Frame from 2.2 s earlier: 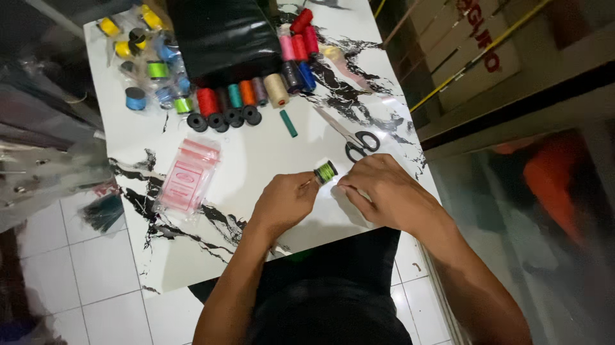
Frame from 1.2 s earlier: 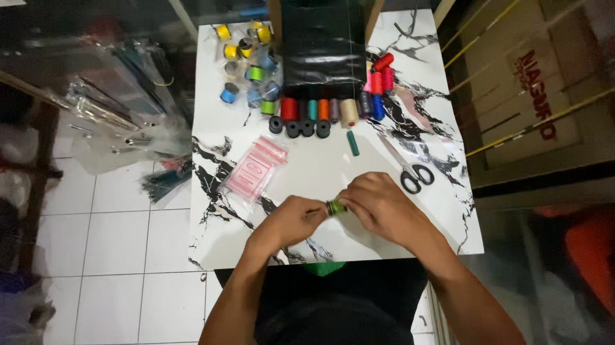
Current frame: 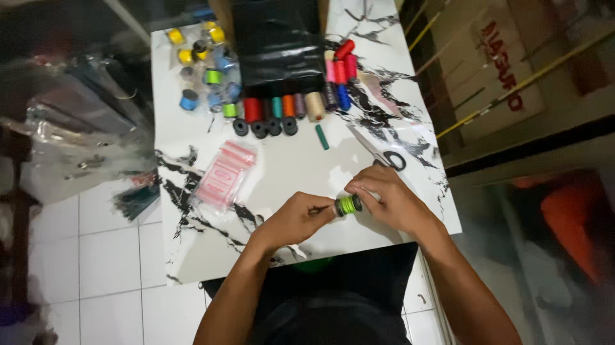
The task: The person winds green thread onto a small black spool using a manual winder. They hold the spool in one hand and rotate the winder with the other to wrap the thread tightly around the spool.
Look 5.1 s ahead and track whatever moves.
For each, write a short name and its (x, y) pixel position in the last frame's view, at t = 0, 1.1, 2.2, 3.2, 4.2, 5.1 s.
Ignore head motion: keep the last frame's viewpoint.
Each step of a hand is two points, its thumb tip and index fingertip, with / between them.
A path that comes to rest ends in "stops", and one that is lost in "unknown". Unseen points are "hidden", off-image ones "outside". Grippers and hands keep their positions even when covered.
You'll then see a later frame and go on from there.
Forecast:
small black spool with green thread: (348, 205) (378, 210) (372, 188) (353, 187) (285, 205) (275, 203)
left hand: (329, 209)/(341, 216) (361, 212)/(371, 215) (358, 194)/(366, 200) (341, 192)/(346, 202) (273, 216)/(283, 215) (261, 216)/(279, 214)
right hand: (353, 191)/(351, 194) (385, 191)/(376, 192) (386, 194)/(382, 201) (369, 206)/(366, 207) (289, 217)/(293, 219) (291, 199)/(289, 203)

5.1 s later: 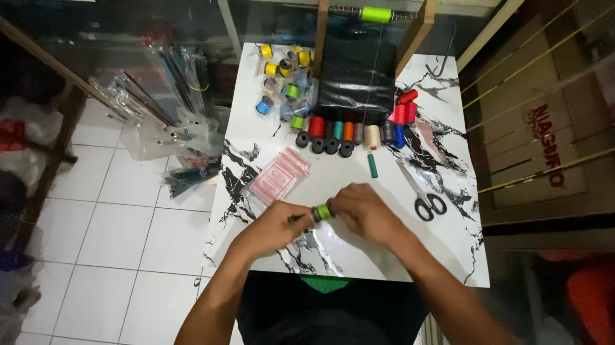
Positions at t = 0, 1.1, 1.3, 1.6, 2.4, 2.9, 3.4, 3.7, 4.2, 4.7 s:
small black spool with green thread: (324, 211) (332, 214) (321, 197) (334, 216) (335, 220) (334, 218) (321, 199) (335, 215) (328, 204) (328, 199)
left hand: (308, 219)/(324, 222) (316, 220)/(316, 236) (309, 206)/(316, 203) (320, 222)/(317, 230) (320, 224)/(321, 231) (320, 221)/(323, 225) (310, 206)/(314, 204) (321, 222)/(324, 230) (318, 212)/(320, 213) (315, 204)/(317, 212)
right hand: (337, 211)/(334, 215) (338, 206)/(328, 204) (334, 228)/(329, 228) (334, 199)/(330, 201) (335, 194)/(327, 195) (336, 203)/(328, 203) (332, 224)/(327, 227) (336, 199)/(331, 200) (337, 217)/(329, 215) (329, 227)/(322, 228)

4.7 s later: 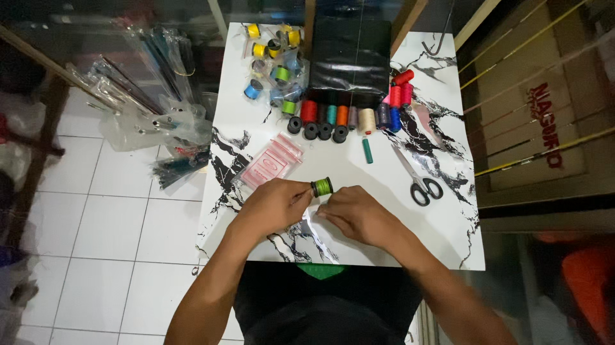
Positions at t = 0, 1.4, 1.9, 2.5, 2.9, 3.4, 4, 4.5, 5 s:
small black spool with green thread: (322, 187) (321, 191) (341, 190) (330, 198) (340, 215) (332, 211) (339, 218) (327, 207) (324, 195)
left hand: (309, 193)/(311, 201) (308, 197)/(314, 197) (327, 198)/(334, 198) (319, 204)/(326, 215) (323, 218)/(318, 232) (316, 217)/(311, 230) (323, 220)/(321, 233) (312, 212)/(313, 227) (310, 205)/(310, 217)
right hand: (324, 215)/(317, 216) (329, 212)/(325, 214) (344, 217)/(339, 217) (332, 220)/(325, 220) (341, 191)/(337, 187) (342, 190)/(343, 191) (337, 187)/(338, 191) (336, 208)/(334, 212) (332, 214)/(330, 217)

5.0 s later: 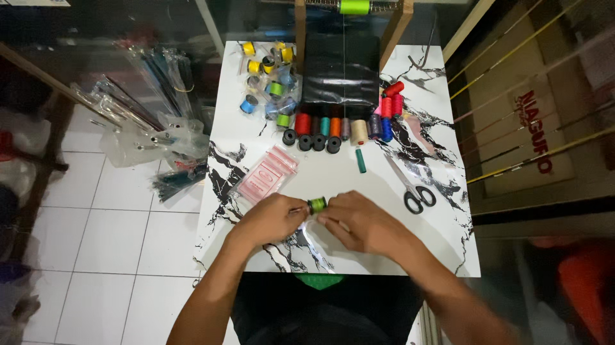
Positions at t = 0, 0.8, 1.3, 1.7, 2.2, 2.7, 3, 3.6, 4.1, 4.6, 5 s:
small black spool with green thread: (317, 205) (324, 216) (326, 220) (314, 209) (311, 212) (315, 213) (328, 243) (324, 235) (320, 239) (315, 226) (311, 207)
left hand: (303, 215)/(304, 227) (307, 221)/(313, 235) (308, 226)/(317, 233) (299, 219)/(300, 234) (296, 220)/(300, 231) (303, 219)/(311, 228) (313, 246)/(319, 255) (310, 241)/(315, 250) (307, 241)/(314, 248) (298, 231)/(308, 238) (297, 214)/(306, 216)
right hand: (325, 224)/(323, 227) (332, 204)/(326, 206) (328, 198)/(324, 204) (324, 225)/(321, 226) (334, 224)/(335, 232) (323, 232)/(319, 229) (327, 210)/(327, 214) (321, 207)/(329, 214) (324, 203)/(328, 212) (323, 212)/(329, 219) (322, 224)/(327, 229)

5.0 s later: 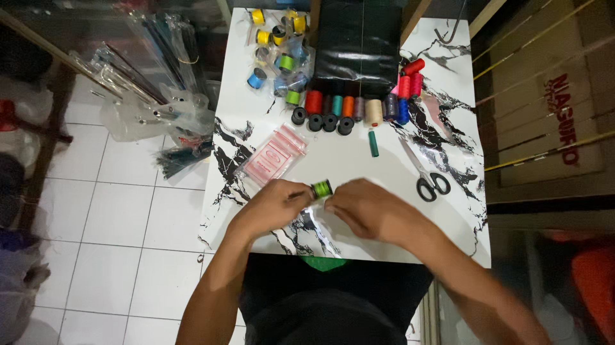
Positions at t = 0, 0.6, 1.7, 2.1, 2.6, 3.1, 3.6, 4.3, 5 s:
small black spool with green thread: (321, 190) (328, 213) (334, 197) (323, 195) (321, 180) (317, 175) (311, 167) (327, 188) (345, 222)
left hand: (307, 197)/(316, 199) (310, 213)/(318, 220) (321, 210)/(320, 225) (308, 201)/(318, 206) (312, 192)/(320, 197) (310, 186)/(317, 193) (303, 180)/(313, 186) (317, 198)/(325, 205) (330, 227)/(332, 237)
right hand: (333, 208)/(338, 214) (337, 198)/(341, 199) (344, 186)/(340, 189) (338, 203)/(338, 206) (336, 207)/(340, 210) (335, 210)/(338, 214) (336, 205)/(341, 208) (347, 199)/(353, 204) (348, 186)/(347, 191)

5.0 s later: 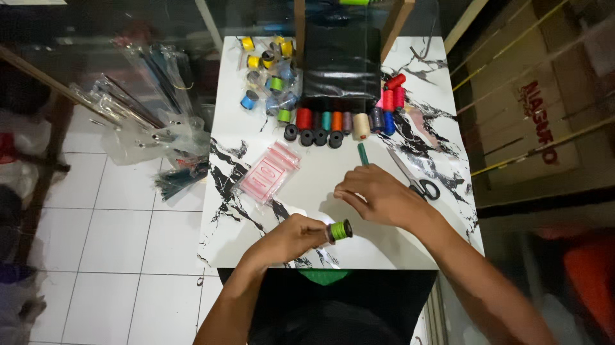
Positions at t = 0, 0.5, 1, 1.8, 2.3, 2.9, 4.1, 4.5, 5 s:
small black spool with green thread: (339, 230) (301, 181) (316, 201) (323, 206) (335, 215) (332, 206) (327, 198) (340, 218) (317, 188)
left hand: (325, 236)/(328, 246) (296, 197)/(306, 197) (310, 207)/(311, 223) (314, 214)/(319, 224) (325, 226)/(330, 232) (322, 216)/(330, 220) (318, 213)/(328, 213) (330, 229)/(331, 233) (312, 201)/(315, 213)
right hand: (339, 194)/(339, 200) (336, 209)/(340, 219) (329, 223)/(338, 230) (331, 224)/(342, 230) (339, 200)/(340, 208) (338, 220)/(353, 228) (340, 197)/(345, 206) (339, 212)/(348, 217) (332, 213)/(340, 222)

